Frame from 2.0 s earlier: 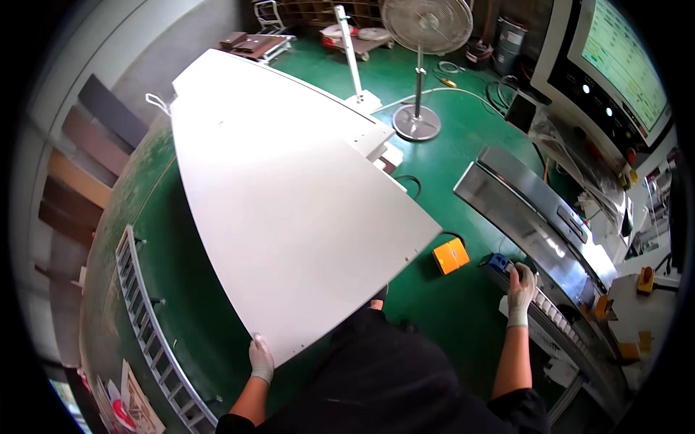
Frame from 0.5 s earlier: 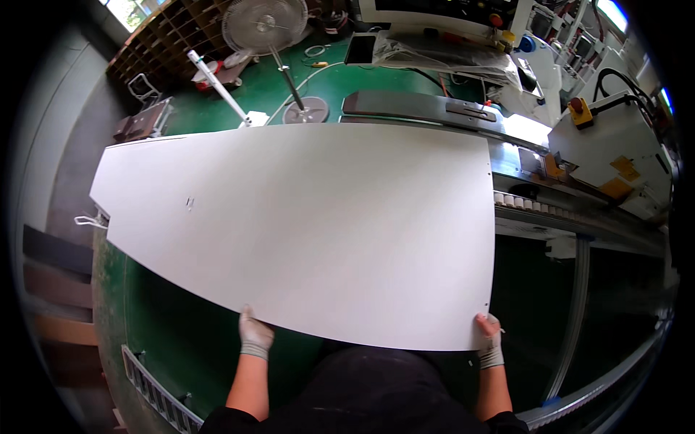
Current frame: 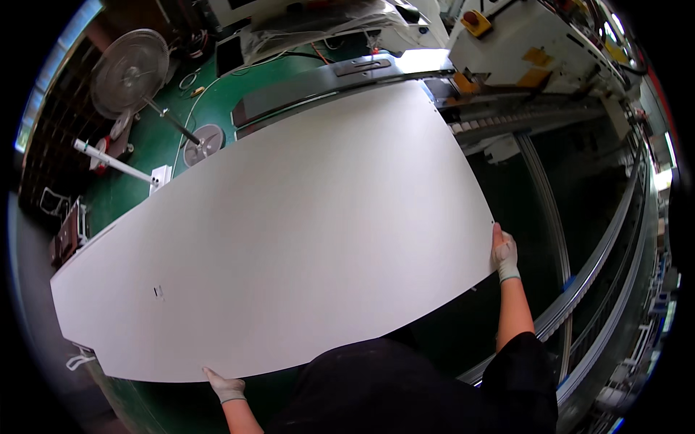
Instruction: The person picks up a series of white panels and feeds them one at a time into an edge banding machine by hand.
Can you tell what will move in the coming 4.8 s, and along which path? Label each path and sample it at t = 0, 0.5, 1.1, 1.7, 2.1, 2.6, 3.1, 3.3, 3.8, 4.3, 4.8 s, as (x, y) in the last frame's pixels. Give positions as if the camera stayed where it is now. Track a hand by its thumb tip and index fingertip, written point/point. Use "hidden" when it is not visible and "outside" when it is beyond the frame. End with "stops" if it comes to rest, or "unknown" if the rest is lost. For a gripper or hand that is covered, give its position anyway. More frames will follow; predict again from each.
large plain white panel: (288, 239) (338, 199) (374, 159) (347, 175) (409, 159) (460, 149) (373, 183) (372, 183) (402, 172) (401, 172) (391, 177)
left hand: (202, 367)/(212, 351) (208, 353)/(222, 342) (206, 346)/(222, 336) (217, 342)/(229, 333) (231, 338)/(245, 328) (277, 328)/(291, 313) (328, 317)/(347, 302) (329, 325)/(360, 313) (308, 332)/(344, 326) (307, 332)/(345, 326) (314, 330)/(338, 314)
right hand: (496, 224)/(491, 237) (509, 207)/(504, 224) (509, 206)/(503, 223) (511, 201)/(505, 217) (520, 197)/(516, 213) (546, 184)/(548, 190) (495, 157)/(503, 150) (491, 156)/(500, 149) (490, 167)/(501, 160) (489, 172)/(499, 164) (500, 170)/(511, 165)

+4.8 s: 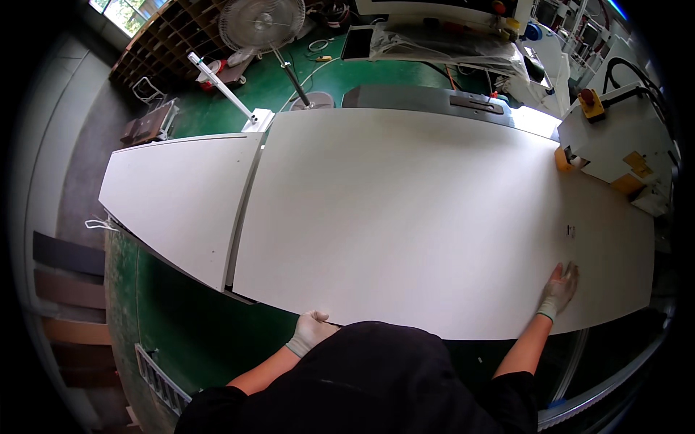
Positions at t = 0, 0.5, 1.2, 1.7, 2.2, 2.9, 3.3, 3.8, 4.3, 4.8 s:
large plain white panel: (456, 222) (495, 223) (533, 230) (564, 158) (592, 189) (642, 233) (657, 273) stops
long grooved white panel: (179, 195) (179, 195) (179, 195) (179, 195) (179, 195) (179, 195) (179, 195) (179, 195) (156, 207) (143, 224)
left hand: (324, 314)/(352, 313) (324, 313)/(355, 316) (362, 242)/(364, 230) (468, 190)/(474, 158) (496, 172)/(501, 147) (491, 163)/(496, 145) (475, 148)/(473, 129) (409, 216)/(411, 197) (222, 279)/(219, 286) (219, 277)/(239, 287)
right hand: (560, 264)/(573, 264) (559, 267)/(571, 267) (541, 298)/(556, 294) (504, 335)/(491, 318) (543, 335)/(527, 323) (580, 329)/(574, 323) (502, 277)/(496, 276) (484, 288)/(485, 293) (390, 247)/(395, 240) (402, 297)/(406, 295)

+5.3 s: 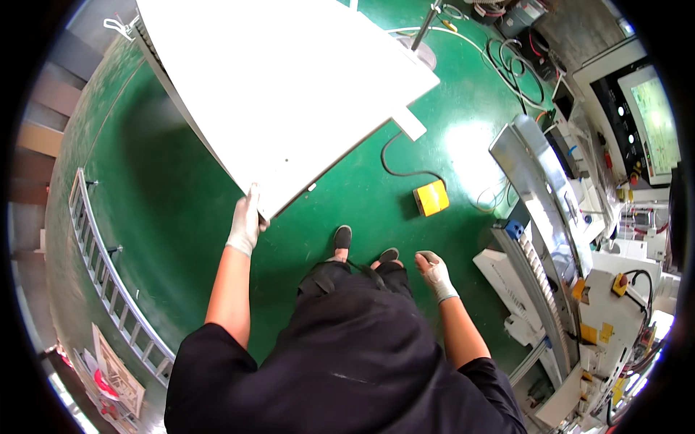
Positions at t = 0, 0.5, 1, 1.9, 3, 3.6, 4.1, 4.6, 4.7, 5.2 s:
long grooved white panel: (271, 76) (280, 95) (301, 82) (411, 175) (371, 136) (451, 200) (465, 209) (463, 211) (463, 212) (474, 225)
left hand: (254, 182)/(265, 208) (261, 224)/(281, 221) (294, 234)/(314, 227) (252, 168)/(273, 166) (282, 172)/(302, 172) (257, 166)/(275, 169) (263, 167)/(280, 173) (263, 166)/(280, 171) (263, 165)/(280, 170) (283, 176)/(298, 181)
right hand: (416, 256)/(417, 254) (330, 265)/(326, 260) (383, 236)/(370, 244) (492, 327)/(479, 329) (504, 361)/(497, 353) (513, 353)/(499, 355) (519, 357)/(504, 360) (517, 358)/(503, 360) (518, 358)/(504, 360) (521, 362)/(506, 366)

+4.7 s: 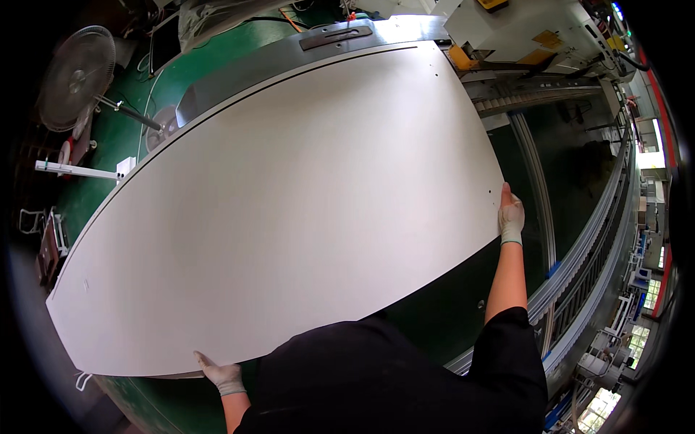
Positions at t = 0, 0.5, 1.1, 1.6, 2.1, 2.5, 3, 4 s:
long grooved white panel: (277, 206) (304, 196) (320, 183) (241, 217) (241, 216) (245, 212) (302, 184) (321, 173)
left hand: (193, 351)/(203, 336) (201, 348)/(211, 332) (249, 332)/(261, 308) (284, 304)/(314, 281) (261, 312)/(286, 284) (254, 316)/(279, 289) (253, 320)/(272, 299) unknown
right hand: (505, 183)/(501, 192) (514, 177)/(510, 190) (525, 170)/(532, 166) (527, 162)/(536, 159) (527, 163)/(529, 160) (524, 165)/(526, 160) (520, 166)/(532, 164) (526, 167)/(536, 167)

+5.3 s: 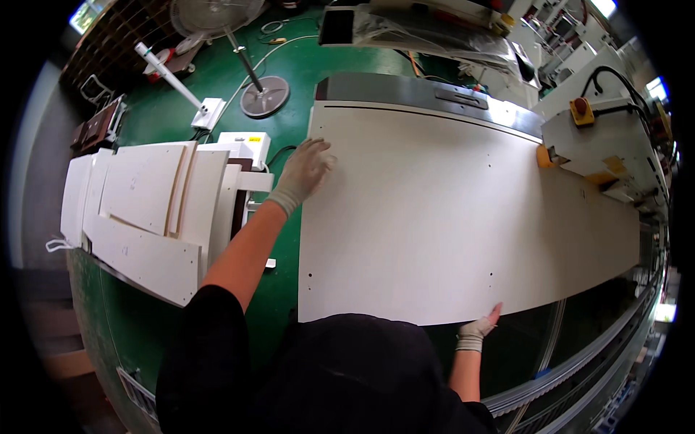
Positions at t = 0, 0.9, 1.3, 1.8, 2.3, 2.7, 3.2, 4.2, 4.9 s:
long grooved white panel: (478, 212) (550, 210) (580, 179) (576, 216) (608, 233) (662, 224) stops
left hand: (324, 162)/(324, 146) (457, 153)/(454, 130) (469, 152)/(470, 129) (468, 153)/(467, 132) (466, 147)/(465, 129) (444, 144)/(439, 123) (413, 209)/(413, 183) (219, 192)/(213, 182) (205, 204)/(189, 197)
right hand: (501, 305)/(489, 288) (508, 313)/(493, 294) (494, 319)/(474, 307) (536, 313)/(524, 309) (553, 306)/(548, 300) (462, 328)/(463, 321) (454, 346)/(453, 347) (428, 180)/(431, 191) (430, 181)/(434, 188)

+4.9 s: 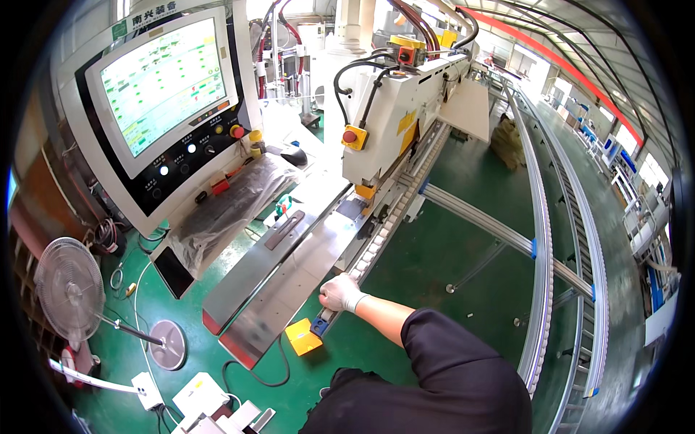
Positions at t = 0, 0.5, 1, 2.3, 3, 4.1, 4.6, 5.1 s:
small white drilled panel: hidden hidden hidden outside outside outside (197, 393) (317, 327)
left hand: outside outside outside outside outside outside outside (240, 353)/(243, 362)
right hand: (323, 297)/(330, 297) (323, 295)/(332, 297) (323, 295)/(334, 297) (313, 281)/(324, 283) (288, 320)/(293, 318) (236, 372)/(223, 362) (303, 347)/(289, 330) (368, 287)/(352, 290)

